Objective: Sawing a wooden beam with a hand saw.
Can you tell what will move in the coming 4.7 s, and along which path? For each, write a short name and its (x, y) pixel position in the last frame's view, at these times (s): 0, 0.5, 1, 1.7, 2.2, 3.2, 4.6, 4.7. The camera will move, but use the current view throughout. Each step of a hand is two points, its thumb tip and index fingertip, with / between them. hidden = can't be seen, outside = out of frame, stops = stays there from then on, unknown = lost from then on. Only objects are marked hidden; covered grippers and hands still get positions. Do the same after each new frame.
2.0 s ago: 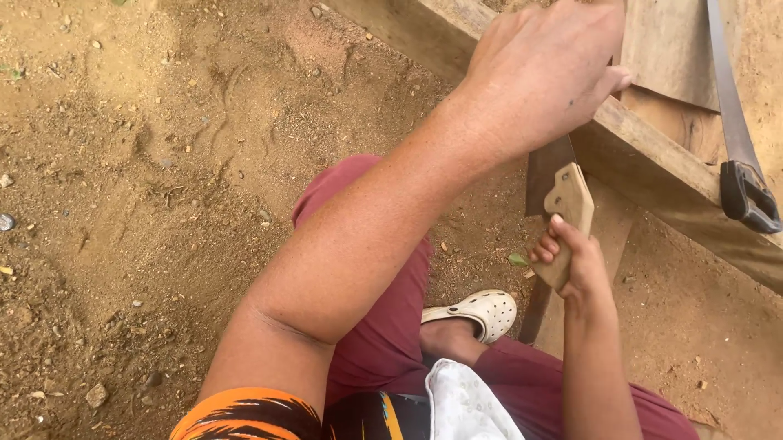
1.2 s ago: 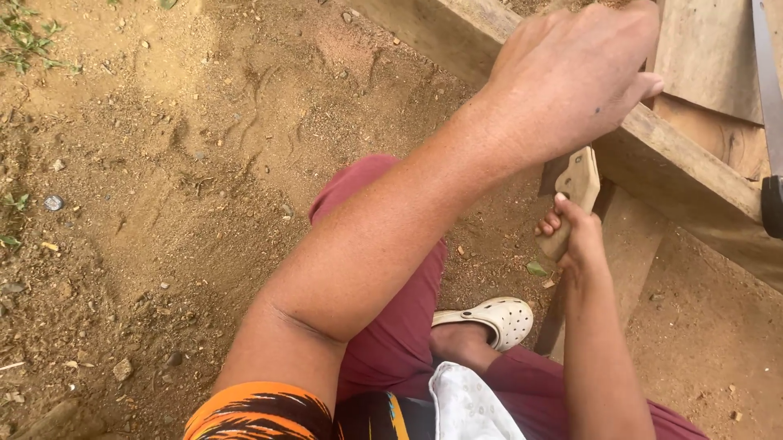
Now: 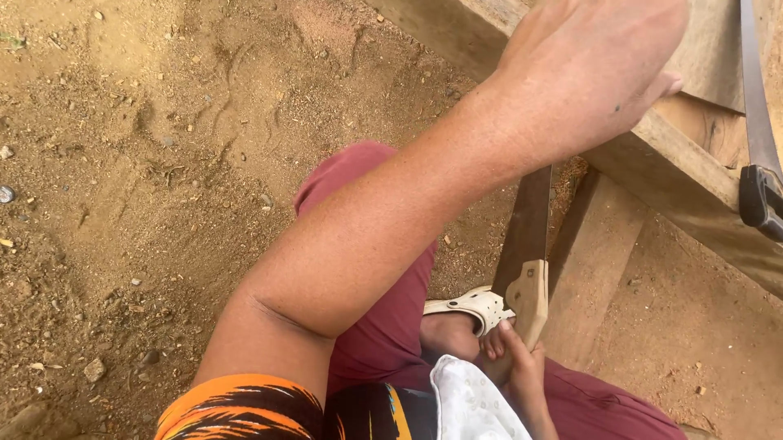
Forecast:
hand saw with wooden handle: (526, 271) (562, 170) (548, 228) (569, 227) (548, 243) (530, 250) (508, 197) (496, 205)
left hand: (679, 80)/(647, 39) (680, 83)/(649, 52) (690, 84)/(653, 50) (683, 71)/(657, 52) (687, 72)/(661, 44) (670, 110)/(640, 76) (499, 252)/(479, 251) (488, 268)/(469, 262)
right hand: (505, 322)/(504, 323) (540, 202)/(543, 213) (529, 270)/(528, 279) (559, 279)/(551, 262) (532, 299)/(528, 299) (514, 297)/(510, 295) (564, 286)/(554, 251) (620, 256)/(610, 233)

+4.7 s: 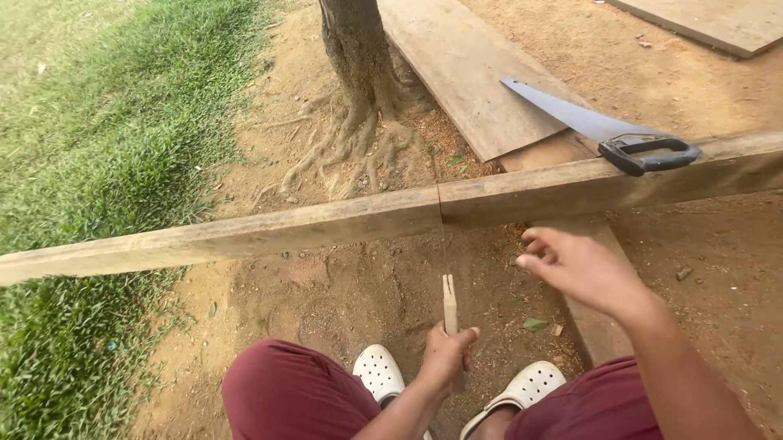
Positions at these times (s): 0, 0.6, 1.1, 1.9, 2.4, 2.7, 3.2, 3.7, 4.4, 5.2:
hand saw with wooden handle: (448, 279) (438, 195) (435, 282) (430, 216) (439, 291) (433, 210) (429, 229) (434, 281) (430, 211) (432, 198)
left hand: (476, 330)/(466, 333) (454, 229)/(451, 239) (454, 330)/(448, 340) (444, 257)/(443, 264) (459, 341)/(453, 354) (451, 248)/(450, 257) (447, 271)/(445, 283) (454, 329)/(449, 335) (449, 249)/(443, 258) (451, 235)/(447, 245)
right hand: (520, 260)/(526, 239) (565, 263)/(577, 238) (561, 257)/(571, 232) (553, 256)/(563, 235) (555, 256)/(564, 232) (554, 259)/(562, 237) stops

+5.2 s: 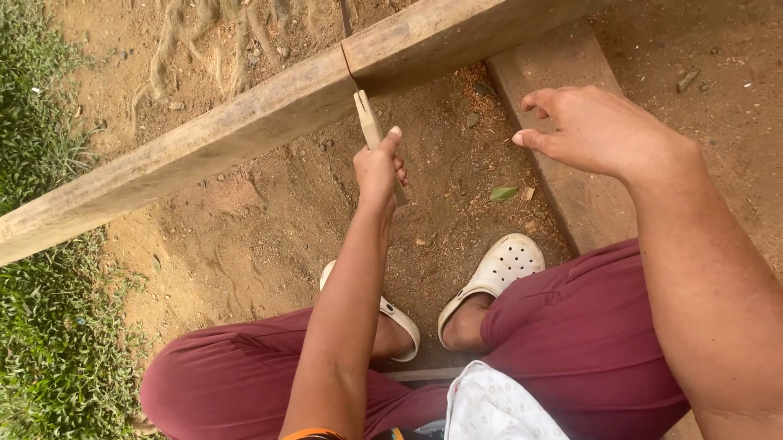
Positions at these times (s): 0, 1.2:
hand saw with wooden handle: (360, 94) (365, 110)
left hand: (398, 136)/(398, 150) (399, 158)/(397, 167)

